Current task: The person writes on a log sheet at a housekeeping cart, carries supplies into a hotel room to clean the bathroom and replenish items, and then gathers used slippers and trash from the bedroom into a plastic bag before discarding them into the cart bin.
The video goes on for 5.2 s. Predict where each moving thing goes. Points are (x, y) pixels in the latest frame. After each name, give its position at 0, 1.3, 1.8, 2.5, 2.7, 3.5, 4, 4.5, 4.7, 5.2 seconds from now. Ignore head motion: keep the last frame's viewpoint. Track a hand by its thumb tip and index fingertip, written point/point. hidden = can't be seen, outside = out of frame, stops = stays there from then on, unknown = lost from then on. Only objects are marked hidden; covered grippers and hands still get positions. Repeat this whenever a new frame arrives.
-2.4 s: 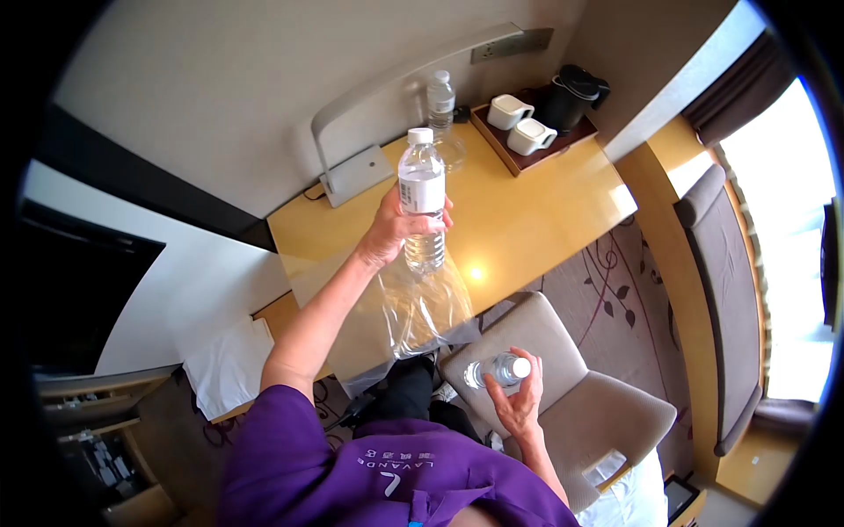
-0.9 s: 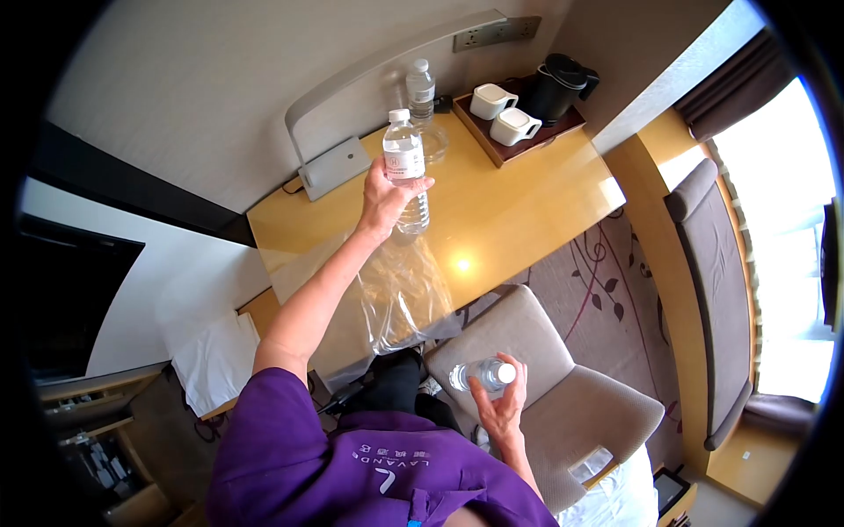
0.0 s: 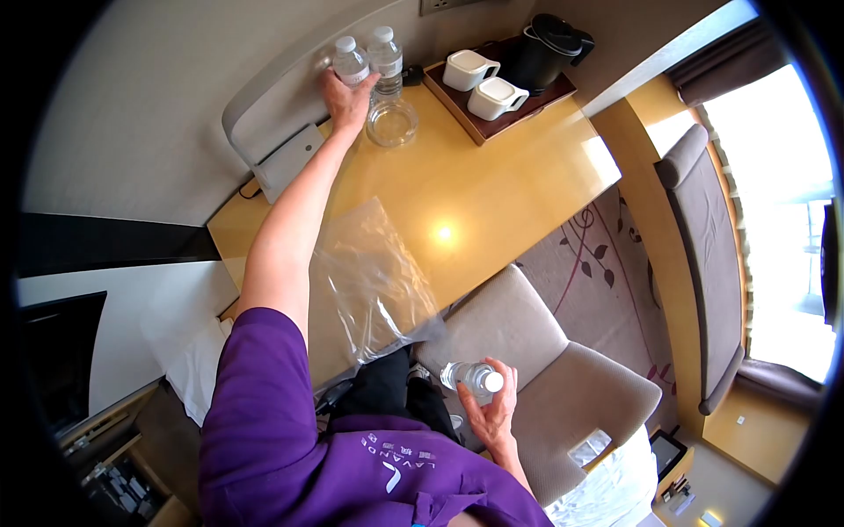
clear water bottle: (352, 69) (366, 96) stops
clear water bottle: (471, 378) (479, 418) (467, 437) (366, 494) (374, 502) outside (551, 525) (559, 516) (556, 511) (562, 498)
clear plastic bag: (369, 283) (350, 310) (202, 379) (334, 426) (352, 424) (508, 488) (571, 465) (587, 445) (590, 435) (601, 419)
beige upholstered chair: (547, 369) (547, 369) (547, 369) (547, 369) (547, 369) (530, 363) (497, 368) (427, 375) (430, 371) (420, 328)
left hand: (378, 76)/(342, 69) (309, 287)/(305, 291) (197, 408)/(207, 398) (293, 422)/(290, 409) (339, 430)/(342, 425) (593, 458)/(587, 439) (558, 485)/(560, 473) (446, 505)/(447, 493) (451, 500)/(452, 488) (463, 479)/(464, 464)
right hand: (463, 387)/(490, 362) (471, 426)/(491, 403) (461, 442)/(476, 421) (360, 497)/(361, 481) (362, 497)/(363, 488) (525, 524)/(529, 518) (569, 520)/(578, 512) (567, 503)/(588, 492) (567, 499)/(585, 488) (573, 487)/(590, 477)

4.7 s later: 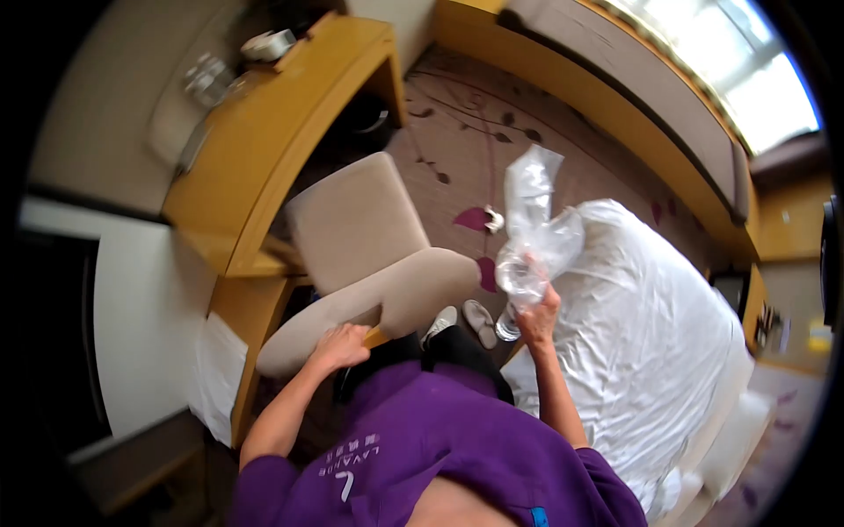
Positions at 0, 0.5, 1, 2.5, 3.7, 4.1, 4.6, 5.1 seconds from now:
clear water bottle: (513, 318) (511, 294) hidden (360, 423) (372, 427) (373, 429) (385, 419) hidden
clear plastic bag: (534, 227) (518, 206) (498, 199) (376, 373) (404, 401) (401, 414) (401, 407) hidden
beige upholstered chair: (367, 270) (336, 234) (318, 189) (276, 175) stops
small blue packet: (318, 294) (318, 294) (318, 294) (318, 294) (404, 325) (448, 343) (456, 367) (463, 390)
white slipper: (451, 347) (451, 347) (451, 347) (451, 347) (451, 347) (451, 347) (448, 350) (457, 374)
left hand: (363, 348)/(366, 337) (344, 295)/(346, 282) (313, 188)/(308, 184) (314, 327)/(310, 308) (404, 327)/(407, 321) (447, 358)/(448, 357) (450, 366)/(449, 366) (462, 384)/(463, 384)
right hand: (516, 289)/(529, 257) (508, 263)/(517, 233) (492, 253)/(498, 221) (380, 398)/(379, 399) (391, 424)/(390, 418) (387, 435)/(390, 429) (392, 424)/(392, 418) unknown

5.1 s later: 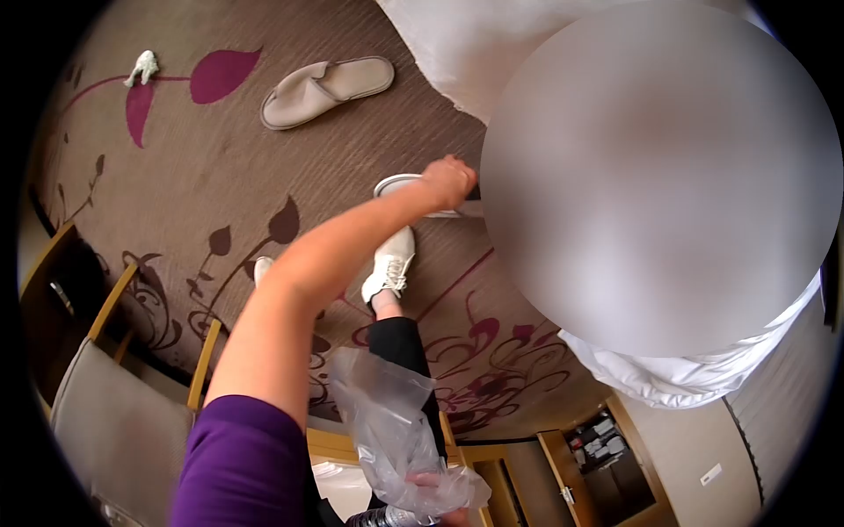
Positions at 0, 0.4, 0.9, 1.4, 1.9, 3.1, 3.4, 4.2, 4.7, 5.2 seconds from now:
clear water bottle: hidden hidden hidden (287, 476) (68, 383) hidden hidden hidden outside outside
clear plastic bag: hidden hidden hidden (251, 350) (78, 249) hidden hidden hidden outside outside
small blue packet: (472, 192) (410, 156) (331, 117) (95, 188) (115, 85) hidden hidden hidden outside outside
white slipper: (425, 195) (467, 187) (327, 125) (133, 180) (140, 88) hidden hidden hidden outside outside
white slipper: (327, 91) (327, 91) (324, 105) (126, 192) (139, 74) hidden hidden hidden outside outside
left hand: (455, 189)/(457, 184) (477, 192)/(482, 185) (325, 122)/(327, 104) (108, 185)/(113, 173) (122, 99)/(129, 81) unknown

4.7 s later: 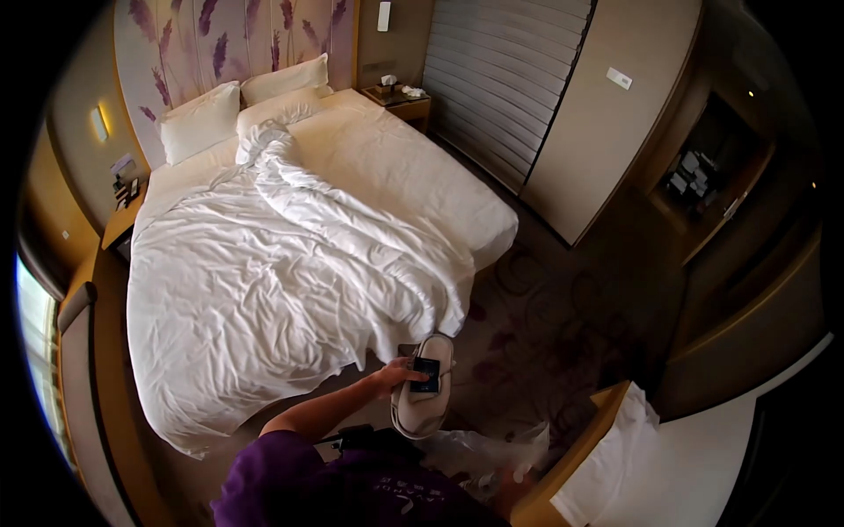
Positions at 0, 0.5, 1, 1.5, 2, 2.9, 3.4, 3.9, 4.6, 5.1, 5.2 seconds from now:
clear water bottle: (492, 469) (578, 380) (623, 314) hidden hidden (515, 154) (502, 148) (468, 129) (441, 123) (441, 122) (443, 116)
clear plastic bag: (494, 455) (574, 392) (620, 295) (607, 239) (568, 169) (503, 161) (497, 170) (463, 133) (432, 130) (432, 125) (436, 118)
small blue packet: (425, 375) (532, 293) (535, 221) (529, 192) (512, 155) hidden hidden hidden hidden hidden hidden
white slipper: (425, 385) (532, 299) (538, 226) (532, 195) (512, 155) (482, 172) (474, 195) (429, 152) (414, 150) (417, 144) (419, 128)
white slipper: (417, 389) (528, 303) (535, 227) (530, 196) (510, 155) (481, 170) (475, 194) (428, 151) (413, 148) (416, 143) (417, 127)
white tissue piece: hidden (482, 191) (482, 191) (482, 191) (482, 191) (482, 191) (479, 198) (421, 156) hidden hidden hidden
crinkled clear wrapper: hidden hidden (414, 155) (414, 155) (414, 155) (414, 155) (414, 155) (414, 155) (400, 147) (403, 142) (402, 126)
left hand: (426, 378)/(430, 364) (536, 292)/(533, 293) (537, 219)/(533, 222) (531, 190)/(526, 193) (514, 153)/(507, 155) (483, 171)/(483, 172) (477, 194)/(479, 196) (431, 152)/(426, 153) (416, 150)/(410, 148) (419, 144)/(414, 144) (420, 127)/(414, 128)
right hand: (508, 465)/(517, 463) (577, 399)/(583, 402) (629, 304)/(631, 303) (613, 243)/(611, 240) (572, 172)/(570, 170) (515, 157)/(513, 160) (506, 155)/(505, 160) (466, 130)/(465, 133) (439, 126)/(434, 126) (438, 123)/(434, 123) (441, 117)/(439, 117)

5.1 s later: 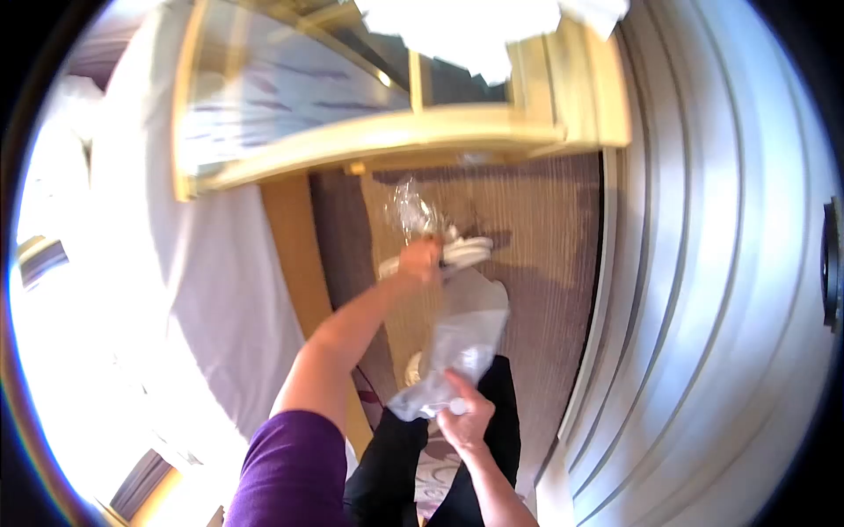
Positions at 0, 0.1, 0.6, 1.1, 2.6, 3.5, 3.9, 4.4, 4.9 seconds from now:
clear water bottle: (455, 408) (470, 426) (484, 497) hidden outside (723, 75) (726, 114) (767, 260) outside
clear plastic bag: (455, 345) (479, 357) (543, 400) (440, 401) (737, 498) outside outside outside outside
white slipper: (439, 261) (426, 284) (403, 303) (411, 234) hidden outside outside outside outside
white slipper: (444, 249) (426, 268) (407, 289) (412, 223) hidden outside outside outside outside
crinkled clear wrapper: (413, 211) (381, 223) (371, 243) (393, 203) hidden outside hidden hidden hidden
small twisted white tissue: (461, 188) (461, 188) (461, 188) (403, 206) hidden hidden hidden hidden hidden
large wad of white tissues: (455, 26) (455, 26) (455, 26) (455, 26) (455, 26) outside (450, 16) (471, 32) hidden
small folded white tissue: (596, 11) (596, 11) (596, 11) (596, 11) (596, 11) (559, 15) (541, 18) hidden hidden
left hand: (444, 269)/(439, 243) (423, 298)/(415, 264) (394, 326)/(396, 293) (408, 246)/(407, 199) unknown
right hand: (442, 400)/(450, 372) (466, 414)/(475, 386) (537, 477)/(546, 452) (452, 481)/(471, 471) unknown

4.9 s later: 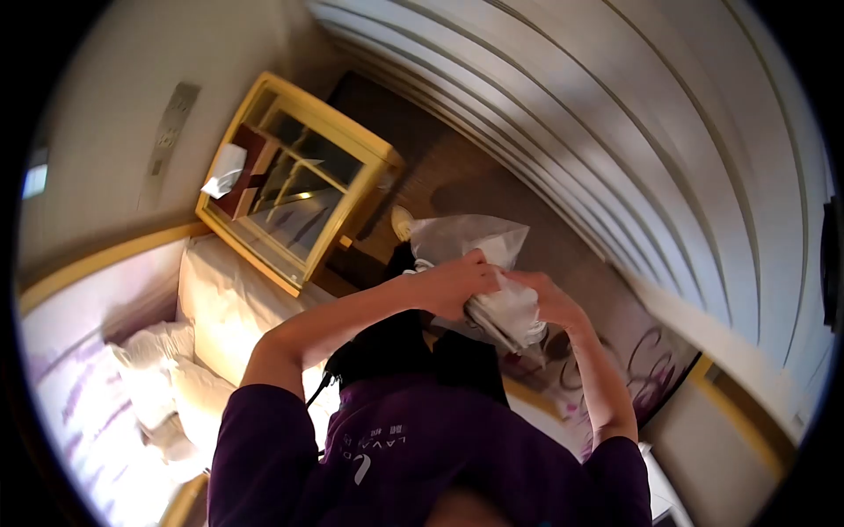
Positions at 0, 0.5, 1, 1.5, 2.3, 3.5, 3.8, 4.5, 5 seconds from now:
clear water bottle: (513, 357) (578, 485) (603, 471) (613, 461) (693, 436) (771, 307) (785, 270) (801, 213) (801, 180)
clear plastic bag: (485, 270) (594, 424) (648, 407) (682, 426) (724, 401) (768, 270) (782, 233) (798, 184) (800, 154)
small blue packet: (515, 354) (591, 419) (672, 392) (701, 415) (732, 390) (769, 258) (781, 224) (796, 174) (799, 148)
white slipper: (468, 312) (598, 417) (673, 391) (699, 416) (730, 392) (769, 260) (780, 227) (796, 177) (799, 150)
white slipper: (472, 309) (606, 415) hidden hidden hidden hidden hidden hidden hidden
left hand: (463, 316)/(491, 297) (592, 420)/(620, 398) (675, 397)/(680, 383) (702, 419)/(704, 411) (734, 391)/(733, 387) (772, 258)/(769, 252) (783, 224)/(780, 219) (798, 174)/(796, 172) (800, 148)/(798, 146)
right hand: (511, 314)/(498, 281) (588, 480)/(607, 467) (613, 465)/(618, 459) (618, 458)/(616, 455) (696, 431)/(697, 430) (772, 302)/(772, 301) (786, 264)/(786, 263) (802, 209)/(801, 208) (800, 177)/(800, 176)

